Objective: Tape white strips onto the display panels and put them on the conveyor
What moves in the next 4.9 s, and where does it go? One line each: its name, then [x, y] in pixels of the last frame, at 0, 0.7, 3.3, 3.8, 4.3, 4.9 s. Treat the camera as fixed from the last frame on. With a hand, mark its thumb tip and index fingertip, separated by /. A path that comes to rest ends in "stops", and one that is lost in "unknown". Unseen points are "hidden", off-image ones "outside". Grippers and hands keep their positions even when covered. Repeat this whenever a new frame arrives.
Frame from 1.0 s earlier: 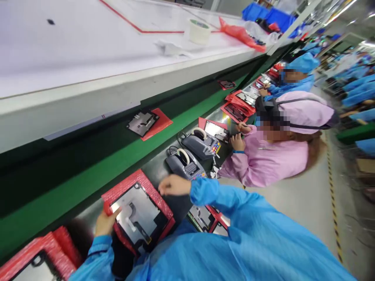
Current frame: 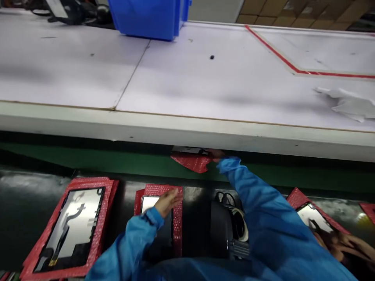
stack of display panels in red bubble wrap: [70, 228] [70, 228] outside outside outside outside
display panel on red bubble sheet: [190, 154] [112, 222] hidden hidden hidden [145, 230]
left hand: [177, 187]/[180, 191] [65, 240]/[87, 217] unknown
right hand: [199, 148]/[198, 147] [111, 214]/[127, 208] outside outside outside [158, 230]/[160, 228]

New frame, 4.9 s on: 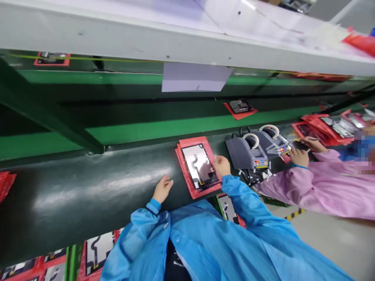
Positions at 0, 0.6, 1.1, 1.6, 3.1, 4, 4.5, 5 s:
display panel on red bubble sheet: [199, 166] [200, 167] [211, 166] [206, 170] [209, 169] hidden hidden hidden
display panel on red bubble sheet: [240, 106] [240, 106] [240, 106] [240, 106] hidden [209, 168] [207, 170] [211, 171]
left hand: [171, 183]/[166, 179] [187, 172]/[188, 170] [191, 168]/[191, 171] [189, 173]/[190, 176] [192, 162]/[184, 159] [197, 167]/[190, 163] [190, 166]/[188, 160] [199, 167]/[197, 165]
right hand: [211, 160]/[211, 159] [205, 161]/[209, 160] [215, 157]/[219, 161] [210, 159]/[210, 159] unknown

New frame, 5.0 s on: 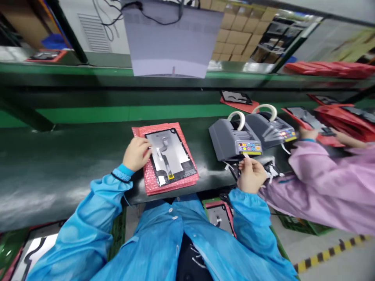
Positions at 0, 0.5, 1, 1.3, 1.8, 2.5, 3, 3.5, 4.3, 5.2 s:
white tape strip: [246, 155] [167, 142] [163, 144] [163, 144] hidden hidden hidden hidden hidden hidden
white tape strip: hidden hidden hidden hidden [243, 159] [245, 158] [212, 154] [183, 147] [183, 152] [181, 153]
white tape strip: hidden hidden hidden hidden hidden [257, 158] [227, 146] [195, 136] [190, 139] [183, 148]
left hand: [152, 149]/[153, 148] [163, 163]/[168, 151] [162, 165]/[167, 151] [162, 164]/[167, 151] [189, 166]/[191, 154] [189, 163]/[190, 151] [196, 153]/[193, 150] [180, 147]/[177, 150] [179, 151]/[176, 156] [179, 146]/[178, 149]
right hand: [243, 156]/[240, 160] [170, 141]/[172, 144] [166, 143]/[168, 146] [168, 143]/[177, 146] [241, 160]/[236, 167] [252, 157]/[254, 161] [215, 156]/[228, 152] [188, 146]/[197, 140] [184, 151]/[190, 142] [185, 145]/[185, 149]

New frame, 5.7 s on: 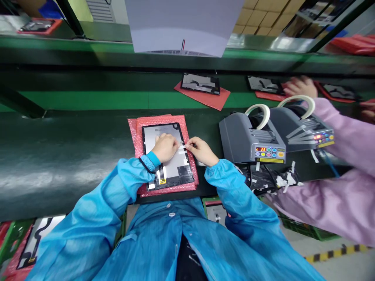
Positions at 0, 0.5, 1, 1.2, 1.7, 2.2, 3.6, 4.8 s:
display panel on red bubble sheet: [168, 156] [168, 156] [166, 157] [169, 155] [92, 143] [84, 151] stops
display panel on red bubble sheet: [200, 84] [200, 84] [200, 84] [200, 84] [200, 84] [157, 72] [164, 145] [166, 154]
white tape strip: hidden hidden [161, 142] [164, 139] [92, 126] [91, 136] stops
white tape strip: [182, 152] [182, 152] [182, 152] [185, 149] [145, 148] [108, 147] stops
white tape strip: [183, 147] [185, 148] [180, 147] [184, 145] [145, 144] [108, 143] stops
left hand: [178, 145]/[176, 149] [177, 147]/[175, 151] [146, 140]/[144, 141] [140, 148]/[140, 153] [67, 143]/[64, 146] [68, 142]/[67, 131] [145, 146]/[145, 148] [157, 145]/[163, 143]
right hand: [185, 146]/[187, 148] [180, 148]/[191, 149] [185, 142]/[190, 148] [185, 141]/[188, 144] [110, 129]/[113, 130] [179, 80]/[185, 75] [189, 132]/[189, 129] [230, 153]/[228, 158]

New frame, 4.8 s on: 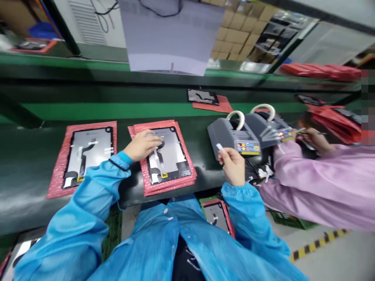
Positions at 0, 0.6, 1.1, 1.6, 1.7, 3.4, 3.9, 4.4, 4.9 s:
display panel on red bubble sheet: [203, 97] [203, 97] [203, 97] [203, 97] [203, 97] [174, 99] [162, 94] [166, 150] [165, 152]
white tape strip: [220, 147] [160, 142] [161, 142] [160, 142] [160, 142] [160, 142] [160, 142] hidden hidden
left hand: [157, 147]/[162, 145] [159, 158]/[163, 149] [159, 158]/[163, 149] [147, 146]/[147, 143] [149, 144]/[150, 141] [147, 145]/[149, 142] [146, 134]/[146, 136] [144, 137]/[139, 142] [145, 135]/[142, 130]
right hand: [218, 148]/[217, 153] [164, 140]/[164, 144] [167, 139]/[176, 139] [190, 125]/[189, 127] [194, 114]/[191, 112] [189, 101]/[191, 102] [177, 92]/[178, 91] [173, 167]/[175, 168] [243, 158]/[241, 165]

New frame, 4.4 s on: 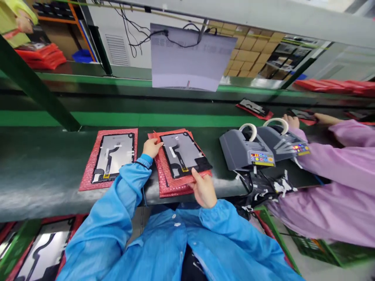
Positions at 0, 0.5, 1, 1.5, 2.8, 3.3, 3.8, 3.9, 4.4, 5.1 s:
white tape strip: hidden [259, 169] [196, 145] [177, 146] [179, 144] hidden hidden hidden hidden hidden
white tape strip: hidden hidden hidden hidden [258, 168] [258, 168] [232, 163] [218, 160] [200, 152] [194, 155]
white tape strip: hidden hidden hidden hidden hidden [278, 170] [253, 155] [234, 149] [212, 141] [201, 142]
left hand: [163, 143]/[159, 146] [165, 141]/[163, 136] [173, 154]/[177, 150] [174, 162]/[178, 152] [174, 152]/[176, 147] [188, 148]/[187, 144] [208, 156]/[205, 153] [212, 158]/[208, 156] [197, 152]/[193, 155] [190, 153]/[188, 158]
right hand: [191, 170]/[192, 172] [258, 169]/[257, 176] [198, 147]/[200, 151] [180, 146]/[178, 148] [261, 167]/[255, 174] [268, 168]/[273, 174] [238, 164]/[252, 162] [222, 161]/[233, 155] [205, 151]/[212, 146] [197, 153]/[202, 145]

